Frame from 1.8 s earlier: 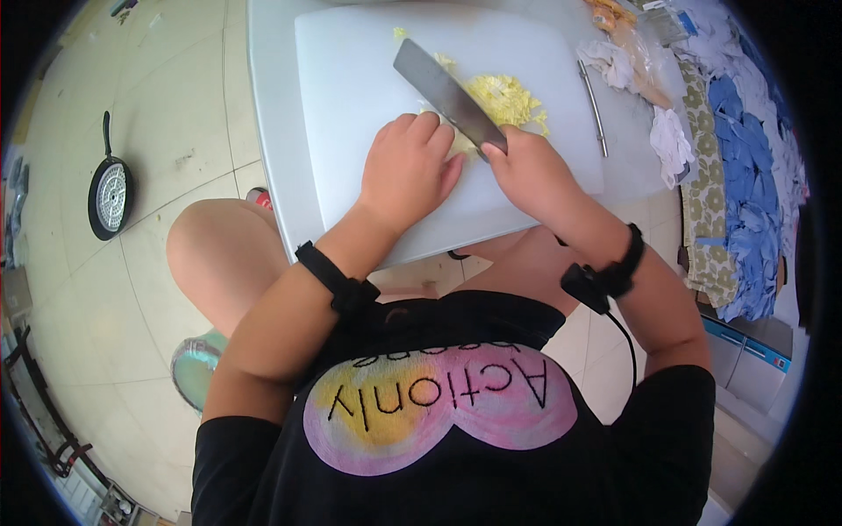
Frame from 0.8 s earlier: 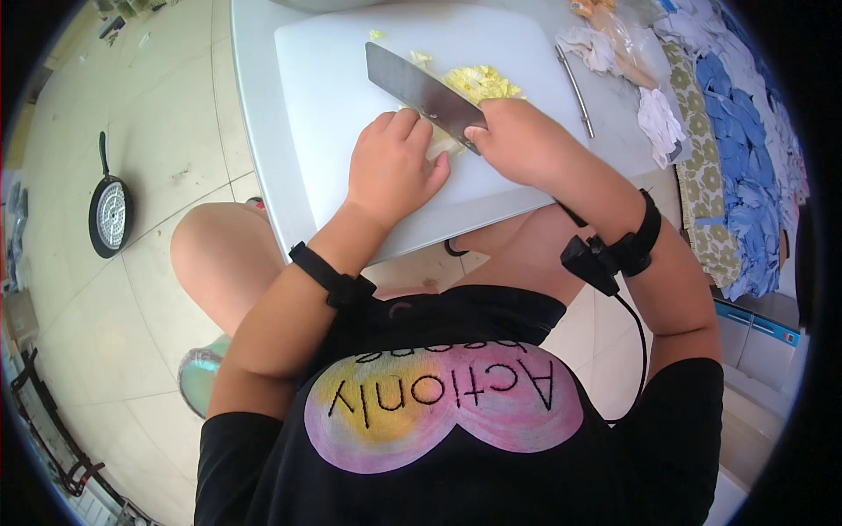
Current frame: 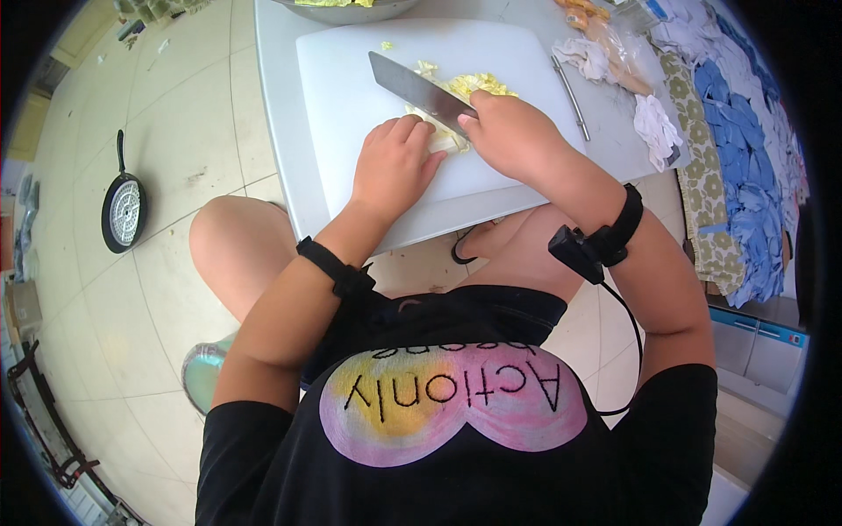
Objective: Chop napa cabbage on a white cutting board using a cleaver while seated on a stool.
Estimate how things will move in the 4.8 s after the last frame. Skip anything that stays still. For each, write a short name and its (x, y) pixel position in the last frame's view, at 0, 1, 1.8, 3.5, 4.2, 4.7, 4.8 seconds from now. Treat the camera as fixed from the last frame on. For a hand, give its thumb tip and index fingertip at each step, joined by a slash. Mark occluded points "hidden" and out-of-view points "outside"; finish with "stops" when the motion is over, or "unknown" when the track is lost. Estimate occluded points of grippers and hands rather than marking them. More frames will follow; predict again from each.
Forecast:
steel cleaver with black handle: (424, 93) (415, 101) (407, 99) (424, 116) (418, 112) (417, 99) (418, 98)
left hand: (438, 151)/(429, 131) (440, 152)/(432, 128) (435, 159)/(425, 140) (429, 156)/(424, 145) (428, 153)/(421, 148) (424, 147)/(417, 140) (421, 145)/(414, 138)
right hand: (465, 115)/(483, 115) (459, 134)/(473, 132) (449, 121)/(463, 120) (464, 144)/(481, 146) (454, 137)/(473, 137) (452, 123)/(468, 122) (453, 120)/(470, 120)

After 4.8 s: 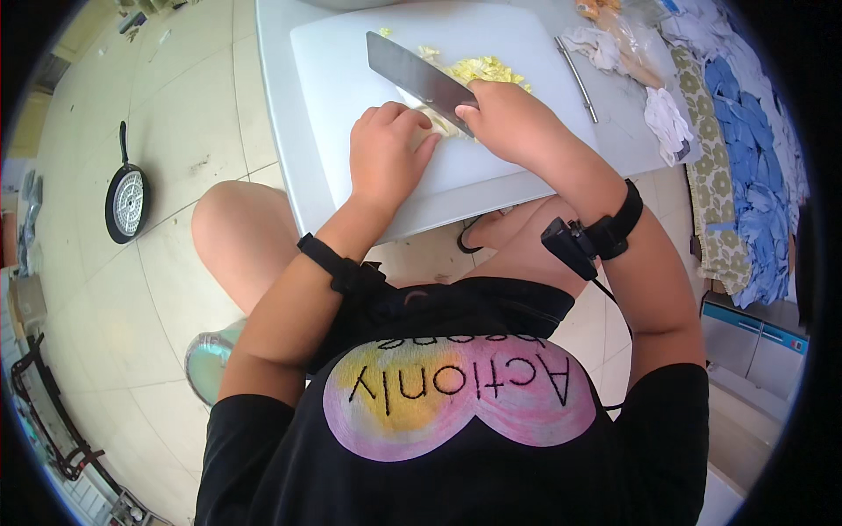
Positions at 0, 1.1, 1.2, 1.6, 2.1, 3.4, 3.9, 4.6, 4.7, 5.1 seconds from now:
steel cleaver with black handle: (425, 83) (414, 99) (414, 98) (400, 91) (497, 50) (535, 62) stops
thin white cloth: (667, 122) (667, 122) (667, 122) (667, 122) (667, 122) (658, 121) (692, 107) (754, 160) (739, 199) (652, 321)
left hand: (428, 131)/(421, 123) (433, 138)/(431, 138) (431, 139)/(430, 138) (429, 140)/(428, 137) (411, 134)/(415, 116) (397, 155)/(394, 117) (398, 167)/(400, 123) (740, 212)/(748, 158) (748, 260)/(753, 228) (679, 295)/(679, 292)
right hand: (461, 105)/(478, 106) (459, 133)/(475, 130) (458, 129)/(475, 125) (442, 120)/(455, 118) (536, 102)/(543, 78) (625, 78)/(624, 79) (732, 102)/(728, 102) unknown

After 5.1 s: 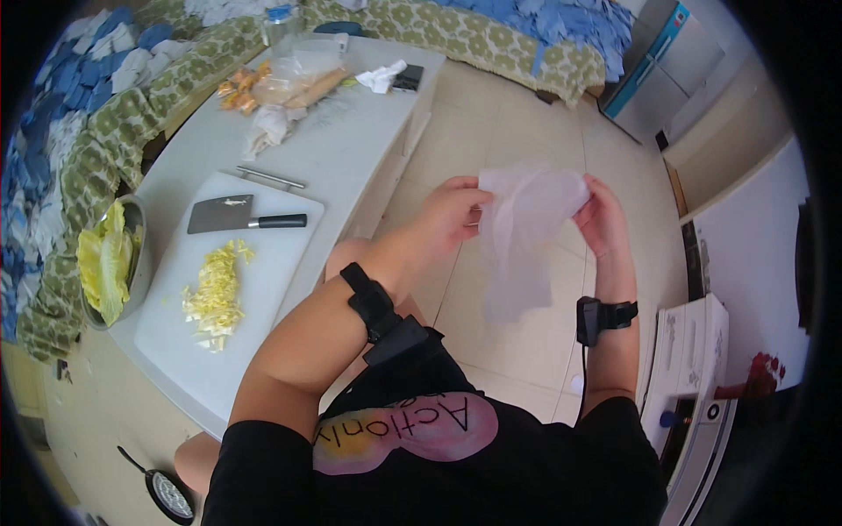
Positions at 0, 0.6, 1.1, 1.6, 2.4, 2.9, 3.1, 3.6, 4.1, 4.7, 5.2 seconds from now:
white cutting board with metal handle: (221, 280) (221, 280) (221, 280) (221, 280) (221, 280) (232, 303) (249, 318) (260, 325) (258, 323) (270, 319) (382, 166)
thin white cloth: (526, 224) (514, 237) (482, 235) (426, 91) (361, 135) (361, 135) (361, 135) (361, 135) (361, 135) (361, 135) (355, 139)
left hand: (492, 193)/(498, 185) (434, 197)/(441, 201) (414, 196)/(415, 189) (334, 96)/(329, 82) (194, 411)/(193, 405) (190, 401)/(196, 398) (186, 407)/(191, 407) (199, 413)/(196, 414) (221, 431)/(207, 421) (183, 431)/(197, 419) (287, 220)/(283, 211)
right hand: (586, 175)/(577, 176) (590, 215)/(584, 208) (554, 194)/(557, 189) (511, 121)/(514, 106) (295, 165)/(304, 157) (307, 187)/(320, 184) (344, 214)/(355, 212) (386, 297)/(372, 325) (329, 331)/(312, 333) (365, 311)/(342, 301) (550, 199)/(528, 171)

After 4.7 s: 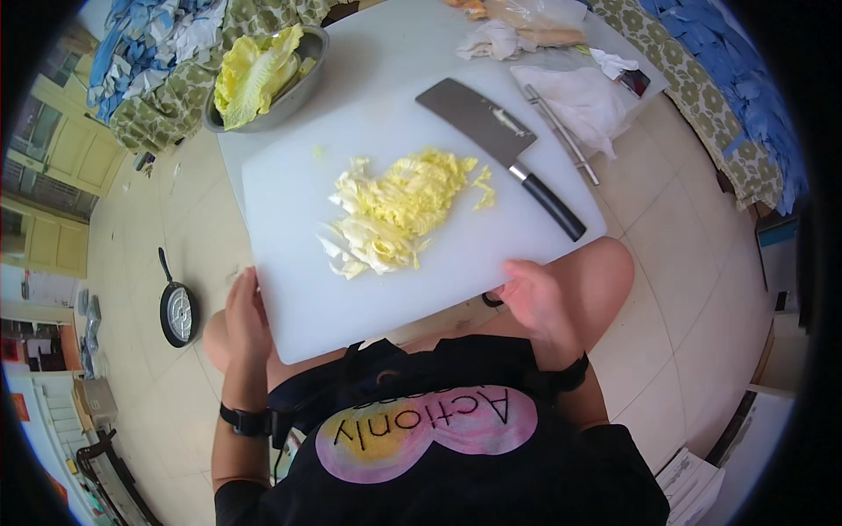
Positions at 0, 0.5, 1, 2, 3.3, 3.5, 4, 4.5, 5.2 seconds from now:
steel cleaver with black handle: (492, 133) (492, 133) (492, 133) (492, 133) (492, 133) (492, 133) (492, 133) (413, 103) (397, 126)
white cutting board with metal handle: (414, 210) (607, 139) (700, 213) (539, 132) (468, 144) (398, 161) (379, 166) (375, 178) (375, 178)
thin white cloth: (581, 103) (573, 102) (564, 101) (319, 179) (286, 162) hidden hidden hidden hidden
left hand: (242, 269)/(264, 265) (478, 131)/(475, 121) (504, 88)/(498, 76) (382, 199)/(374, 196) (311, 225)/(321, 200) (293, 259)/(289, 226) (279, 253)/(271, 226) (238, 231)/(211, 220) (343, 238)/(298, 193)
right hand: (514, 261)/(497, 237) (720, 275)/(713, 237) (741, 354)/(746, 317) (686, 230)/(668, 188) (615, 191)/(597, 160) (531, 175)/(515, 155) (476, 167)/(460, 169) (477, 142)/(483, 145) (435, 128)/(461, 135)

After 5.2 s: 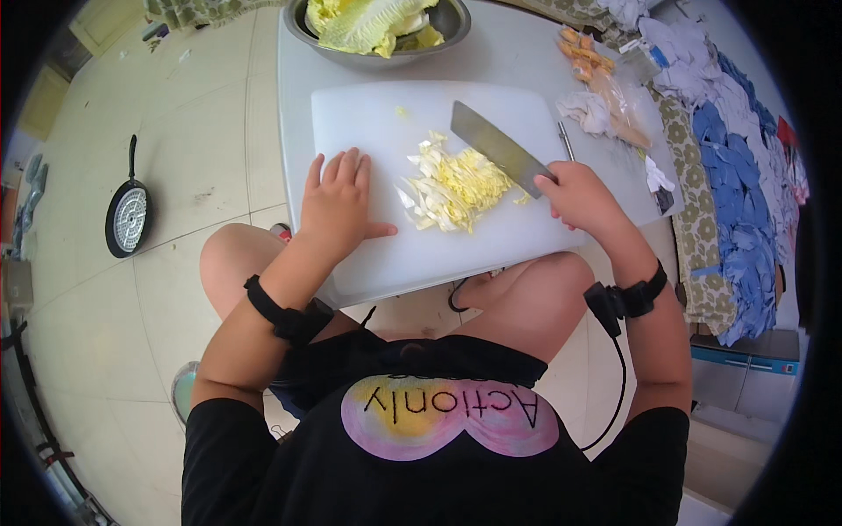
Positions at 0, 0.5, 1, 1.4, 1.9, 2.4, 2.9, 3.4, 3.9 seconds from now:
steel cleaver with black handle: (503, 151) (482, 145) (478, 158) (479, 138) (463, 165) (455, 175) (456, 174) (446, 184) (445, 176)
left hand: (388, 224)/(362, 155) (395, 183)/(380, 126) (452, 140)/(490, 124) (473, 96)/(488, 76) (470, 128)/(477, 108) (460, 132)/(482, 109) (452, 136)/(473, 118) (445, 147)/(465, 128) (435, 130)/(461, 111)
right hand: (536, 175)/(549, 192) (513, 175)/(523, 182) (502, 183)/(512, 184) (500, 156)/(512, 159) (485, 184)/(494, 186) (477, 193)/(485, 199) (477, 192)/(486, 192) (464, 207)/(477, 207) (473, 195)/(482, 198)

